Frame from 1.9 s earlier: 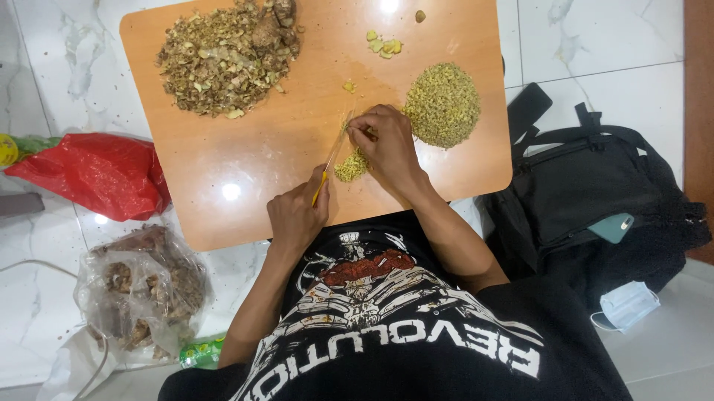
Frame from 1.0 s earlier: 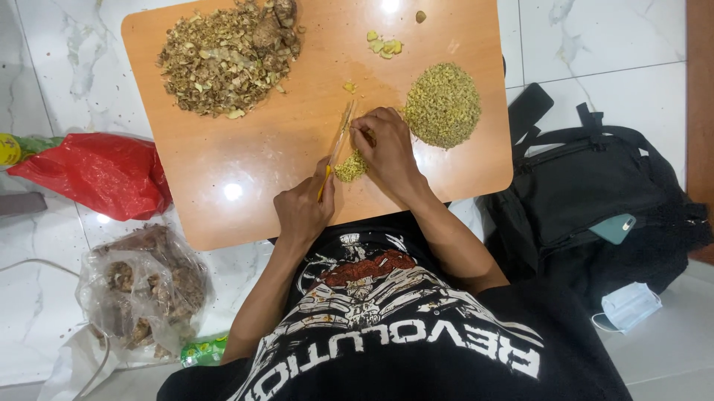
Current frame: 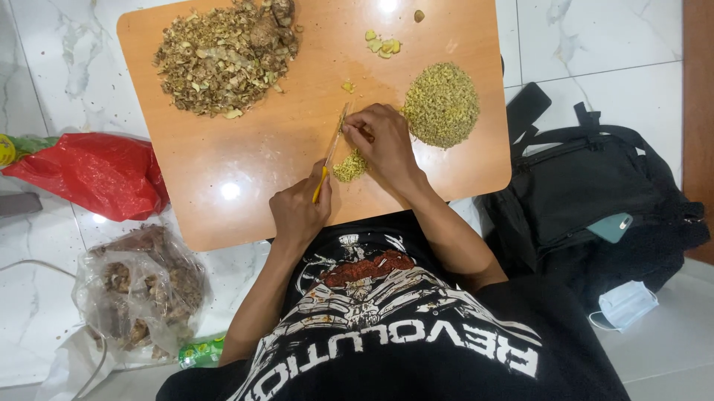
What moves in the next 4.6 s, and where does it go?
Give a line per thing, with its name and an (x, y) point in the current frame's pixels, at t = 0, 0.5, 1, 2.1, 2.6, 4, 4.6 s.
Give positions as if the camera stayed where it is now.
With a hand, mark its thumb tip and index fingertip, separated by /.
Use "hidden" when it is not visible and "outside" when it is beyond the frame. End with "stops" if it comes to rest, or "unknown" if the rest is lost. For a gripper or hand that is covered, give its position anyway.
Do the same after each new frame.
yellow-handled knife: (330, 155) (327, 154) (330, 155) (327, 155) (330, 156) (307, 185) (316, 155)
left hand: (324, 177)/(325, 164) (322, 177)/(321, 162) (325, 177)/(325, 164) (322, 178)/(320, 163) (323, 181)/(321, 163) (297, 199)/(289, 201) (302, 175)/(300, 175)
right hand: (347, 128)/(347, 125) (348, 130)/(345, 126) (343, 135)/(343, 132) (347, 139)/(345, 131) (336, 141)/(336, 139) (370, 156)/(367, 159) (380, 127)/(389, 129)

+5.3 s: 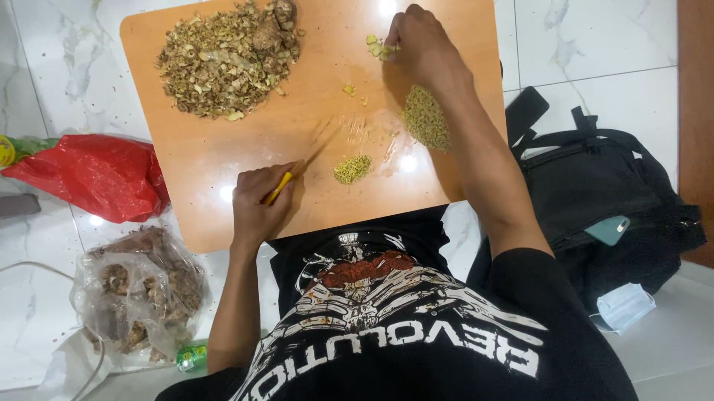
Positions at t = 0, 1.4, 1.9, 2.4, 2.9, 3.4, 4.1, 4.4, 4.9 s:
yellow-handled knife: (298, 165) (307, 159) (320, 158) (324, 156) (325, 157) (327, 157) (331, 151) stops
thin ginger slice: (393, 48) hidden (337, 126) stops
left hand: (289, 181)/(295, 164) (302, 182)/(302, 167) (310, 183)/(312, 166) (317, 180)/(315, 164) (316, 181)/(316, 163) (318, 179)/(319, 162) (325, 173)/(325, 154) stops
right hand: (390, 58)/(394, 50) (343, 124)/(338, 125) (339, 134)/(334, 129) (339, 134)/(337, 131) (340, 131)/(338, 129) (340, 133)/(338, 131) (341, 131)/(341, 131) stops

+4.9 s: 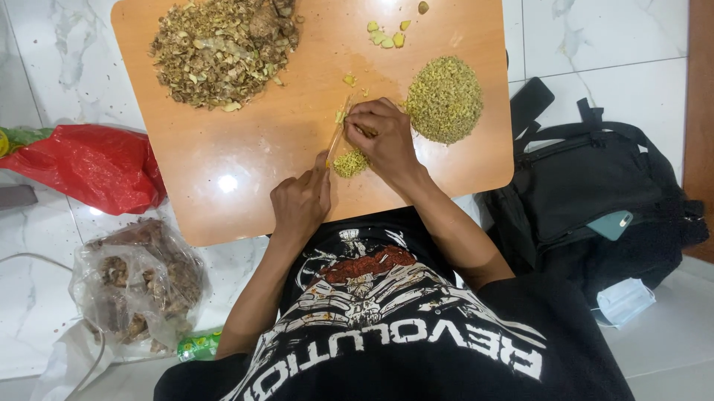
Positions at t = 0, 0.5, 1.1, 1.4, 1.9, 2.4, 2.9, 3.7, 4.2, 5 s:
yellow-handled knife: (334, 146) (334, 146) (334, 146) (335, 146) (337, 146) (334, 145) (324, 161) (301, 154) (315, 148) (326, 150)
left hand: (324, 171)/(325, 152) (325, 170)/(328, 151) (326, 170)/(327, 154) (327, 171)/(328, 153) (329, 168)/(332, 150) (321, 172)/(328, 152) (318, 176)/(319, 163) (297, 180)/(294, 164) (311, 174)/(309, 159) (319, 173)/(320, 157)

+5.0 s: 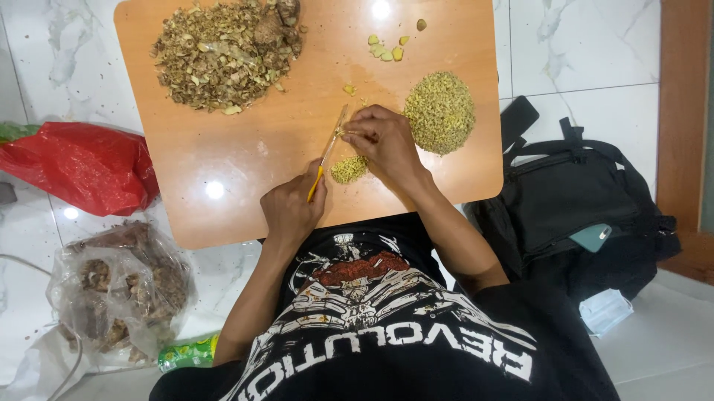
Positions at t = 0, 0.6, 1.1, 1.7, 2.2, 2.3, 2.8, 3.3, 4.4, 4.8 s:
right hand: (343, 139)/(341, 130) (344, 143)/(339, 138) (347, 141)/(342, 135) (348, 141)/(345, 135) (350, 142)/(348, 138) (348, 141)/(348, 138) (350, 140)/(349, 137) (351, 138)/(350, 135) (347, 134)/(350, 135) (352, 127)/(353, 128)

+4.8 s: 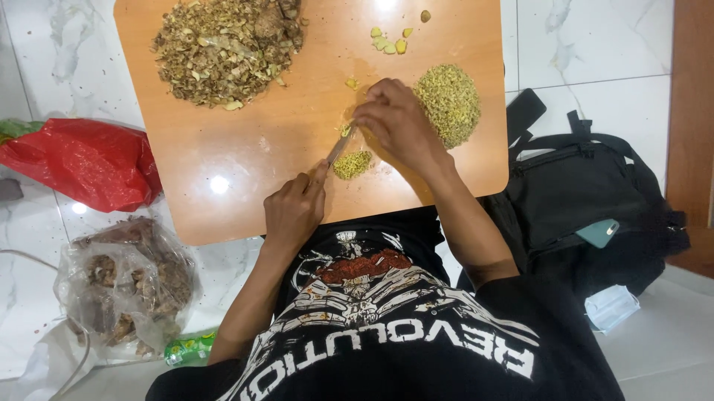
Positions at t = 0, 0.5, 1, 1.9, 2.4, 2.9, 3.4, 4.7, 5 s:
yellow-handled knife: (334, 155) (331, 156) (327, 155) (333, 156) (332, 156) (332, 156) (333, 157) (319, 151) (328, 153)
thin ginger slice: (400, 46) (400, 46) (400, 46) (400, 46) (400, 46) (400, 46) (400, 46) (347, 124) (345, 125)
left hand: (315, 182)/(328, 162) (314, 181)/(327, 163) (317, 178)/(322, 159) (318, 180)/(330, 161) (319, 180)/(330, 161) (320, 180)/(328, 163) (321, 181)/(329, 166) (311, 178)/(312, 157) (316, 179)/(321, 158)
right hand: (354, 122)/(355, 122) (348, 132)/(354, 131) (350, 137)/(353, 138) (355, 138)/(353, 133) (355, 138)/(354, 133) (354, 137)/(353, 136) (352, 138)/(352, 138) (354, 132)/(349, 126) (354, 129)/(351, 123)

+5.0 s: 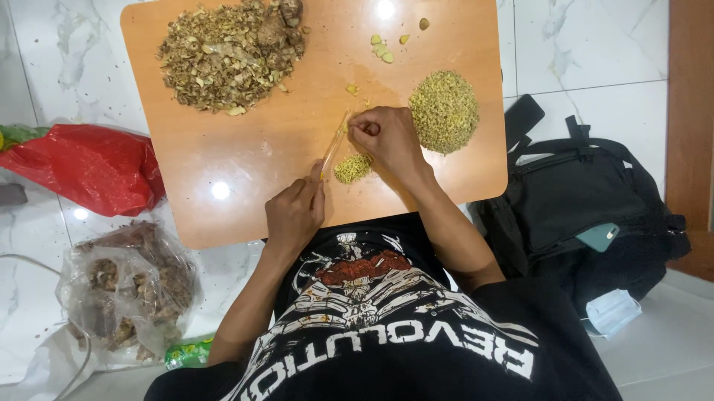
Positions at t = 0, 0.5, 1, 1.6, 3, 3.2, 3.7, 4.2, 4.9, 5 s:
yellow-handled knife: (329, 157) (333, 158) (333, 157) (334, 156) (336, 159) (337, 160) (313, 155) (329, 159) stops

